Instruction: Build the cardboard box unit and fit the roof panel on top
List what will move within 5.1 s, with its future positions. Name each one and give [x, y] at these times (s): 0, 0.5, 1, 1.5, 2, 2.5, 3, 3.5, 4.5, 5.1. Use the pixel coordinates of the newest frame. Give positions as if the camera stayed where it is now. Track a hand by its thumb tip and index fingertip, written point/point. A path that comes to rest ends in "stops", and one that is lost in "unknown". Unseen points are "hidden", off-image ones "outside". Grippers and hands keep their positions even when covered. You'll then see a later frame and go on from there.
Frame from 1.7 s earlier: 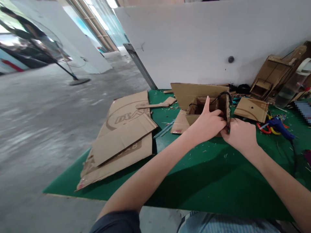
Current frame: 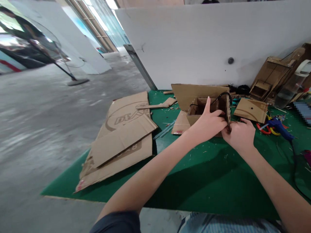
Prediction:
cardboard box unit with black cord: [202, 109] [202, 109] [202, 112] [208, 107] [213, 99] [211, 103] [216, 108] [218, 108] [216, 101] [216, 101]
left hand: [220, 124]/[221, 128] [222, 118]/[224, 120] [200, 108]/[196, 100] [200, 115]/[206, 96] [210, 106]/[213, 89] [208, 128]/[190, 112] [217, 140]/[196, 113] [216, 141]/[198, 117] [207, 128]/[200, 105] [209, 131]/[200, 108]
right hand: [227, 127]/[229, 132] [230, 128]/[233, 131] [224, 115]/[224, 103] [233, 118]/[234, 108] [228, 133]/[236, 129] [221, 140]/[222, 139] [223, 147]/[218, 147] [233, 119]/[228, 108] [222, 108]/[221, 102] [226, 100]/[227, 98]

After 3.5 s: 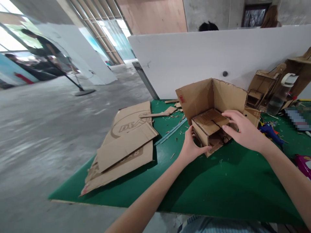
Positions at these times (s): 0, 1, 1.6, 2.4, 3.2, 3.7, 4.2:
cardboard box unit with black cord: [211, 116] [211, 109] stops
left hand: [211, 147]/[195, 125] [203, 134]/[197, 113] [205, 137]/[197, 116] [211, 137]/[199, 117] stops
right hand: [223, 126]/[220, 116] [215, 116]/[216, 110] [219, 109]/[221, 106] [224, 106]/[223, 107] [227, 108]/[224, 106] [227, 108]/[225, 107] [222, 107]/[223, 108]

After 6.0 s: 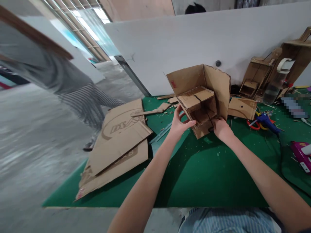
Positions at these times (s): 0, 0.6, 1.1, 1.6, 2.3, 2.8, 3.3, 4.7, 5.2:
cardboard box unit with black cord: [202, 100] [201, 99] [202, 100] [203, 100] [203, 100] [202, 100] [202, 100] [203, 102] [212, 119]
left hand: [195, 121]/[184, 104] [195, 122]/[185, 105] [194, 122]/[184, 105] [196, 123]/[183, 103] [196, 122]/[183, 104] [196, 122]/[184, 104] [196, 120]/[181, 104] [191, 114]/[187, 113] [196, 153]/[192, 161]
right hand: [216, 125]/[212, 123] [216, 122]/[214, 123] [215, 121]/[215, 121] [216, 120]/[215, 122] [216, 120]/[215, 121] [219, 135]/[220, 135] [222, 130]/[229, 135] [237, 100]/[235, 105] [232, 92]/[232, 97]

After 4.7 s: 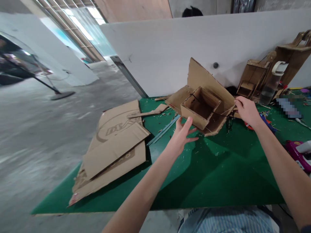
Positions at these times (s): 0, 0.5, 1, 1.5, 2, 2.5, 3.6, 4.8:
cardboard box unit with black cord: [202, 104] [210, 120] [211, 126] [208, 128] [206, 129] stops
left hand: [190, 116]/[186, 115] [196, 153]/[191, 161] [218, 106]/[218, 112] [221, 113]/[223, 113] [219, 112]/[220, 113] [217, 111]/[219, 111] [218, 110]/[221, 110] [217, 109]/[218, 109]
right hand: [235, 101]/[233, 106] [230, 94]/[230, 98] [225, 93]/[225, 98] [224, 97]/[220, 96] [224, 98]/[220, 96] stops

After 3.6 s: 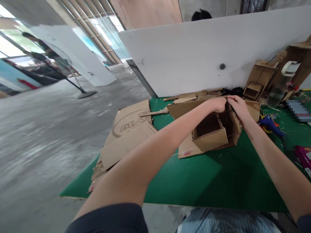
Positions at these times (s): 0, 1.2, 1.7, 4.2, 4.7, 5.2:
cardboard box unit with black cord: [208, 128] [209, 129] [210, 128] [206, 93] [208, 98] [209, 108]
right hand: [228, 99]/[227, 98] [228, 99]/[227, 99] [227, 98]/[227, 99] [224, 119]/[230, 111] [228, 116]/[232, 107] [229, 115]/[231, 108]

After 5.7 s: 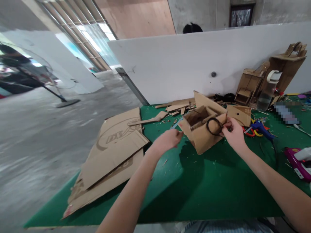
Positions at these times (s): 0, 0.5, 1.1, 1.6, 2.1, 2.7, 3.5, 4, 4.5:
left hand: [187, 133]/[178, 136] [219, 129]/[224, 125] [218, 128]/[217, 131] [219, 126]/[222, 125] [219, 125]/[223, 123] [219, 126]/[222, 124] [220, 127]/[221, 128] stops
right hand: [222, 127]/[223, 119] [223, 129]/[226, 119] [223, 130]/[225, 129] [224, 129]/[221, 130] [223, 127]/[223, 131] [225, 128]/[224, 129] [225, 126]/[225, 130] [227, 124]/[227, 127] [225, 124]/[227, 130]

